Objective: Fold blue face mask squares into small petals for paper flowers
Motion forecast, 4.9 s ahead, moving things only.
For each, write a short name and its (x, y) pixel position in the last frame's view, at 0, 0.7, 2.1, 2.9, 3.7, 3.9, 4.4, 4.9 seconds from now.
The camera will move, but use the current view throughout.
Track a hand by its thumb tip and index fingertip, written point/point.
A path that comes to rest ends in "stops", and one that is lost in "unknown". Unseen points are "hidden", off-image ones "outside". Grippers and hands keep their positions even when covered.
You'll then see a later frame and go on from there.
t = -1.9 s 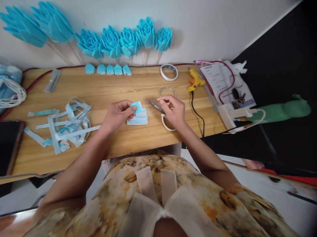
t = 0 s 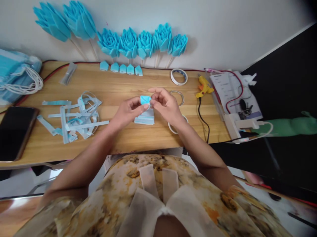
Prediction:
blue folded mask petal: (145, 101) (147, 101) (148, 101) (148, 102) (145, 99) (145, 101) (150, 99) (153, 105)
left hand: (150, 106)/(145, 107) (148, 106)/(144, 109) (148, 106)/(143, 113) (150, 108)/(144, 114) (148, 104)/(144, 106) (149, 105)/(142, 107) (147, 102)/(142, 107) (150, 105)/(146, 113)
right hand: (149, 100)/(148, 92) (149, 104)/(145, 94) (162, 103)/(158, 102) (155, 105)/(150, 104) (148, 102)/(144, 88) (150, 98)/(145, 88) (154, 96)/(150, 88) (152, 107)/(151, 103)

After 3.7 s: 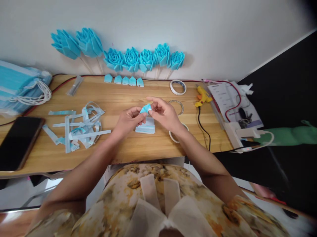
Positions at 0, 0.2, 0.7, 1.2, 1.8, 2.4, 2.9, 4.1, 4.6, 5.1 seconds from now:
blue folded mask petal: (146, 109) (146, 112) (150, 110) (153, 115) (148, 81) (146, 82) (140, 82) (147, 81) stops
thin white tape roll: (175, 107) (175, 107) (175, 107) (175, 107) (175, 107) (175, 107) (175, 107) (175, 107) (170, 124) (169, 132)
left hand: (149, 114)/(145, 116) (150, 115)/(143, 117) (148, 113)/(143, 117) (151, 116)/(146, 123) (146, 112)/(146, 115) (146, 112)/(147, 117) (146, 112)/(147, 117) (142, 106)/(143, 114) (164, 121)/(166, 115) (163, 138)/(163, 137)
right hand: (149, 112)/(145, 99) (151, 109)/(146, 99) (155, 107)/(150, 99) (152, 117)/(151, 113) (150, 83)/(150, 78) (146, 82)/(145, 78) (140, 84)/(138, 80) (173, 124)/(172, 120) (183, 127)/(179, 127) (185, 132)/(179, 128)

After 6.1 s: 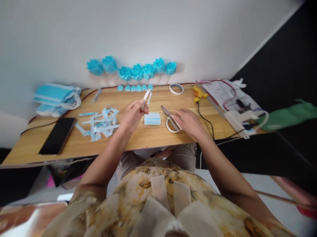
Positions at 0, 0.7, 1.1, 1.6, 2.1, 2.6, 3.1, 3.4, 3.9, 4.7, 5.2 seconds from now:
white-handled scissors: (170, 118) (182, 109) (176, 115) (169, 120) (168, 117) (170, 116) (176, 122) (175, 122) (173, 121) (175, 122) (166, 131)
thin white tape roll: (148, 99) (147, 98) (153, 99) (158, 101) (161, 102) (160, 102) (160, 103) (159, 103) (163, 105) (164, 106) (160, 105)
left hand: (147, 98)/(145, 108) (146, 93)/(149, 101) (148, 96)/(154, 104) (151, 100)/(158, 107) (155, 108)/(161, 109) (158, 106)/(160, 110) (156, 101)/(154, 109) (155, 100)/(153, 110) (158, 105)/(155, 115) (159, 108)/(160, 114) (156, 105)/(157, 111)
right hand: (173, 116)/(172, 113) (186, 113)/(176, 109) (190, 120)/(167, 114) (174, 122)/(159, 124) (170, 116)/(158, 120) (167, 121)/(156, 123) (181, 125)/(164, 126) (181, 124)/(164, 127) (177, 122)/(162, 125) (177, 120)/(164, 125) (165, 142)/(158, 135)

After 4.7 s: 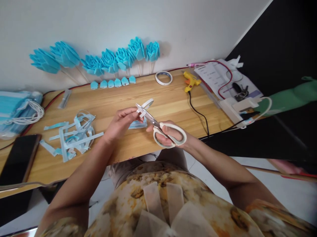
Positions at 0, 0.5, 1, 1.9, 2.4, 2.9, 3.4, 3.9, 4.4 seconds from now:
white-handled scissors: (159, 128) (151, 139) (159, 135) (152, 129) (150, 125) (153, 124) (143, 145) (164, 133) (161, 131)
thin white tape roll: (146, 107) (140, 106) (139, 106) (143, 109) (146, 110) (146, 108) (143, 107) (139, 105) (144, 107)
left hand: (138, 112)/(142, 118) (135, 107)/(138, 114) (132, 105)/(139, 116) (135, 112)/(145, 119) (139, 116)/(148, 120) (138, 116)/(146, 116) (140, 110)/(141, 117) (132, 105)/(132, 119) (134, 108)/(143, 115)
right hand: (161, 126)/(148, 132) (149, 157)/(143, 144) (164, 140)/(147, 139) (156, 132)/(138, 135) (157, 127)/(137, 133) (159, 119)/(140, 132) (143, 157)/(132, 148) (171, 141)/(151, 139) (166, 135)/(149, 136)

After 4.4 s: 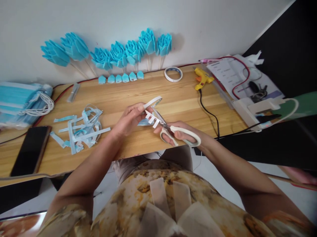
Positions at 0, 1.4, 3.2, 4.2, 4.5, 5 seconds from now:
white-handled scissors: (170, 130) (175, 131) (196, 126) (179, 124) (171, 107) (169, 102)
thin white tape roll: (153, 104) (156, 105) hidden (168, 80) stops
right hand: (175, 135)/(156, 135) (176, 133)/(160, 140) (201, 123)/(192, 124) (177, 139)/(177, 124) (173, 122)/(170, 110) (148, 118)/(147, 118)

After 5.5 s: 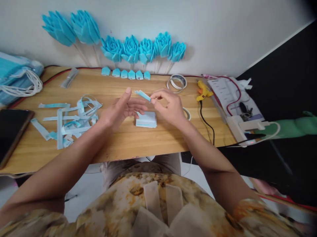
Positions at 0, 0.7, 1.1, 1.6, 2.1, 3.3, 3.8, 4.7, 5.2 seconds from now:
blue and white mask square: (143, 95) (141, 103) (142, 104) (143, 103) (142, 102) (146, 101) (147, 102) (143, 101) (143, 100)
left hand: (133, 87)/(144, 107) (143, 103)/(145, 100) (145, 104)/(147, 100) (146, 102)/(147, 98) (143, 107)/(142, 95) (146, 104)/(143, 112) (145, 105)/(142, 115) (145, 103)/(140, 111) (143, 104)/(141, 114)
right hand: (152, 100)/(149, 102) (153, 107)/(147, 105) (150, 107)/(150, 107) (151, 107)/(152, 108) (149, 108)/(150, 104) (148, 106)/(144, 95) (146, 109)/(142, 97) (147, 111)/(143, 113) (149, 106)/(149, 107)

